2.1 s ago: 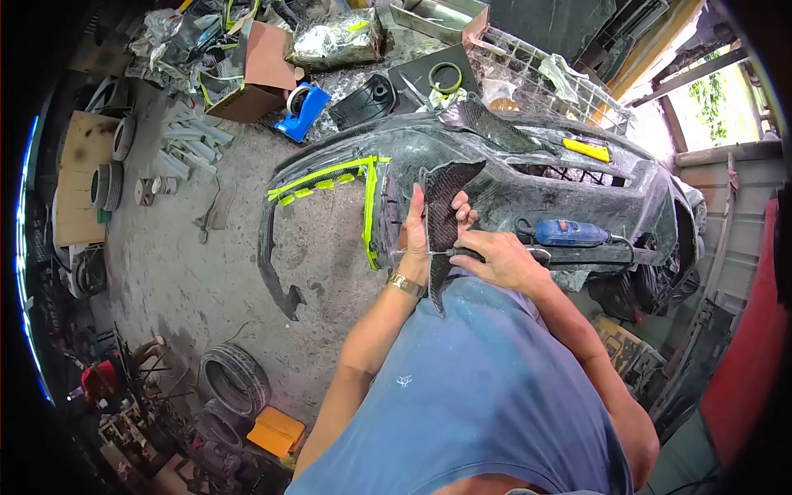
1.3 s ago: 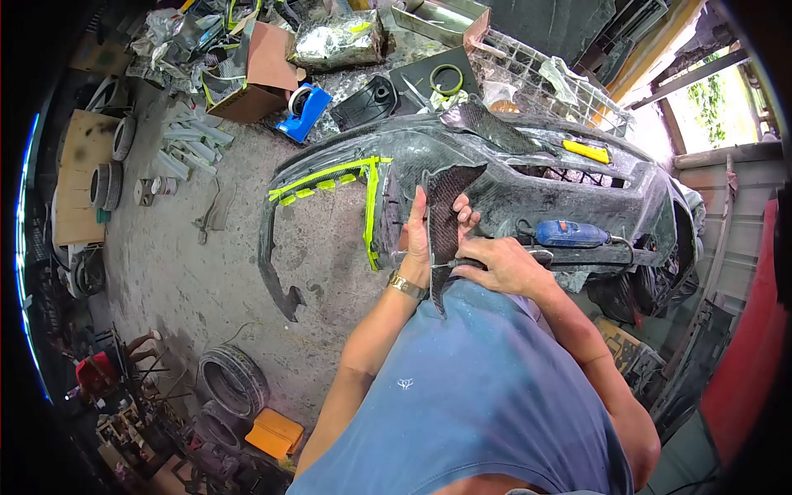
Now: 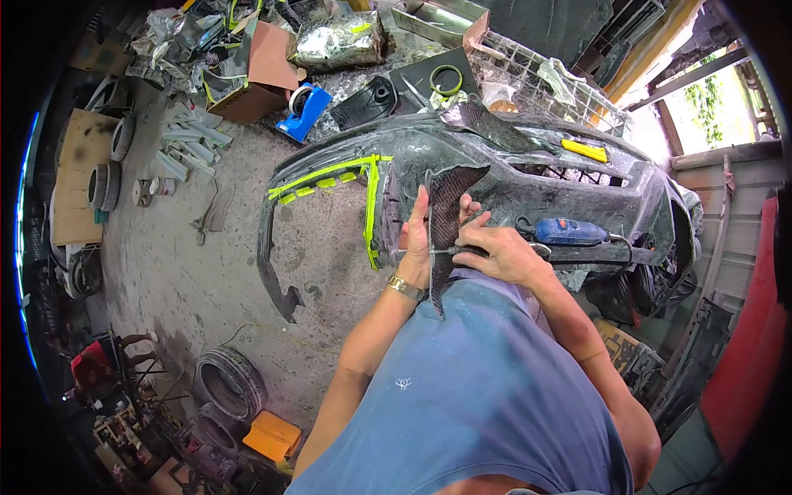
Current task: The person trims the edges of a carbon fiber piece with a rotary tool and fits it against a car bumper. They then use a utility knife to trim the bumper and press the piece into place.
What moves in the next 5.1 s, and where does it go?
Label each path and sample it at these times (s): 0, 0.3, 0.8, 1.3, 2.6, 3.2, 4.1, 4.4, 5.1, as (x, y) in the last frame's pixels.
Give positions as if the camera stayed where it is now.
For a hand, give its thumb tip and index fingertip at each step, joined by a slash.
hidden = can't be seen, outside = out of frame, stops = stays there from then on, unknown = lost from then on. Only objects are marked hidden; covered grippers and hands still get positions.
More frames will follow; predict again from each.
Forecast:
left hand: (417, 186)/(463, 189) (415, 186)/(464, 190) (421, 189)/(465, 195) (426, 189)/(446, 196) (420, 188)/(468, 194) (417, 187)/(465, 189) (418, 190)/(468, 193) stops

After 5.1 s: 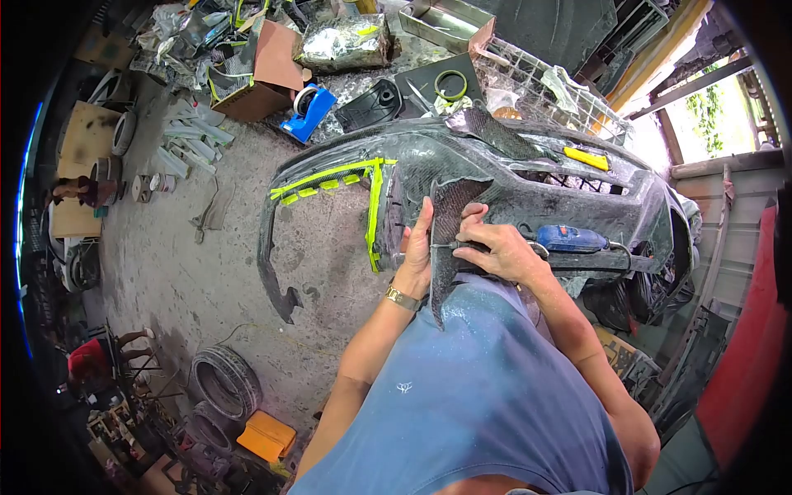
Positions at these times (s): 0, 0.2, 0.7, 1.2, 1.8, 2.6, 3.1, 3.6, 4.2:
curved black carbon fiber piece: (445, 233) (446, 232) (445, 233) (444, 233) (447, 229) (443, 226) (442, 224) (442, 224) (459, 217)
black rotary tool handpiece: (480, 247) (480, 247) (478, 249) (480, 231) (490, 228) (502, 225) (487, 226) (487, 237) (538, 173)
left hand: (421, 196)/(472, 203) (422, 197)/(471, 202) (423, 197)/(470, 202) (422, 197)/(466, 200) (425, 194)/(472, 198) (441, 190)/(447, 192) (446, 186)/(447, 185) (449, 182)/(450, 183) (441, 170)/(493, 190)
right hand: (459, 256)/(465, 242) (460, 257)/(464, 242) (461, 259)/(464, 243) (460, 238)/(467, 223) unknown

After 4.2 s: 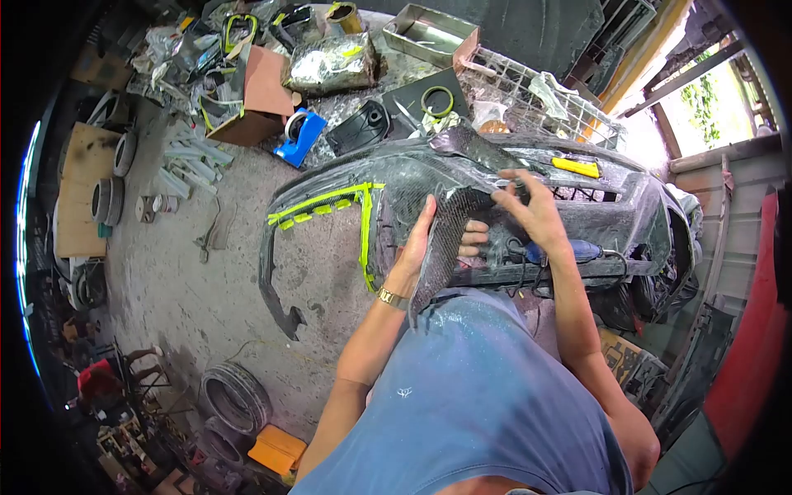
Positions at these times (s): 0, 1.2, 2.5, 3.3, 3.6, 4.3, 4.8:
curved black carbon fiber piece: (444, 240) (467, 233) (441, 214) (462, 218) stops
black rotary tool handpiece: (521, 192) (539, 209) (524, 204) (499, 231) (494, 229) (490, 232) (487, 234)
left hand: (424, 195)/(478, 210) (539, 492)/(535, 469) (405, 247)/(417, 242) (441, 230)/(447, 240) stops
right hand: (497, 197)/(505, 184) (515, 206)/(520, 214) (490, 206)/(504, 186) (487, 232)/(495, 214) (484, 231)/(489, 214) (480, 237)/(483, 222) (478, 235)/(480, 220)

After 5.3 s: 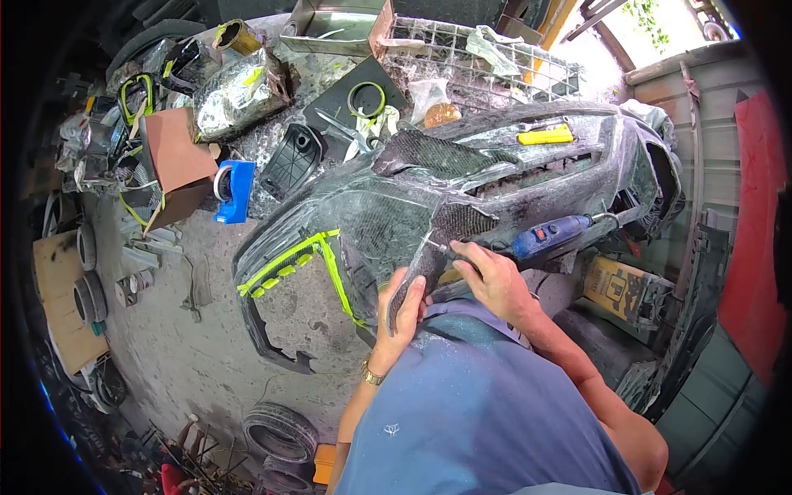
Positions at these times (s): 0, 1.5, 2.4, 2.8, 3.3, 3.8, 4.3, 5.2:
right hand: (457, 268)/(455, 248) (457, 267)/(455, 246) (459, 265)/(455, 245) (460, 263)/(458, 243) (454, 277)/(450, 258) (465, 252)/(463, 233) (462, 261)/(459, 243) (458, 273)/(455, 254)

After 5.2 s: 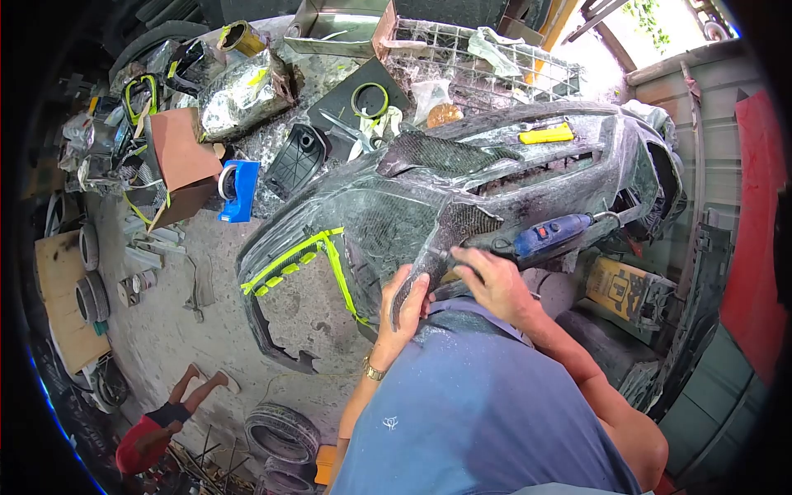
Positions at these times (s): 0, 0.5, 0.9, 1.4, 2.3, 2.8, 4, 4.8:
curved black carbon fiber piece: (438, 249) (438, 249) (462, 261) (447, 258) (449, 238) (448, 240) (461, 247) (459, 251)
black rotary tool handpiece: (469, 266) (465, 279) (514, 234) (506, 227) (486, 245) (468, 269) (506, 271) (494, 279)
left hand: (425, 275)/(430, 279) (425, 277)/(428, 281) (449, 295)/(445, 272) (441, 289)/(433, 264) (411, 277)/(423, 283) (414, 278)/(423, 275) (438, 300)/(433, 277) (439, 300)/(432, 277)
right hand: (460, 270)/(458, 251) (455, 283)/(452, 263) (508, 248)/(511, 219) (484, 227)/(488, 210) (476, 249)/(483, 232) (457, 278)/(461, 262) (496, 277)/(499, 258) (484, 288)/(489, 274)

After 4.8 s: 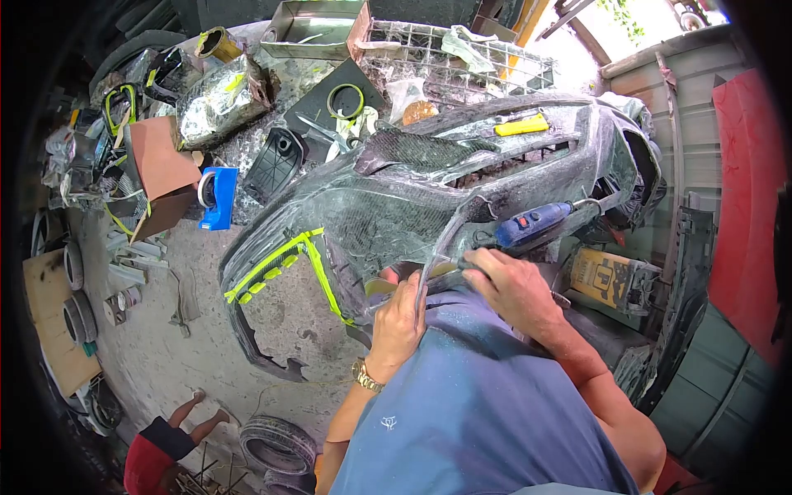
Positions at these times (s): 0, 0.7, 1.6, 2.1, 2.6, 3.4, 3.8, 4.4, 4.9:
black rotary tool handpiece: (478, 269) (474, 273) (461, 253) (453, 264) (450, 271) (456, 261) (454, 268) (462, 253) (463, 255)
left hand: (424, 294)/(415, 271) (423, 292)/(418, 271) (397, 272)/(408, 269) stops
right hand: (468, 278)/(472, 264) (467, 281)/(469, 267) (449, 260)/(451, 246) (445, 268)/(447, 252) (440, 275)/(442, 260) (447, 266)/(449, 250) (443, 272)/(446, 258) (453, 256)/(455, 243) (453, 260)/(456, 245)

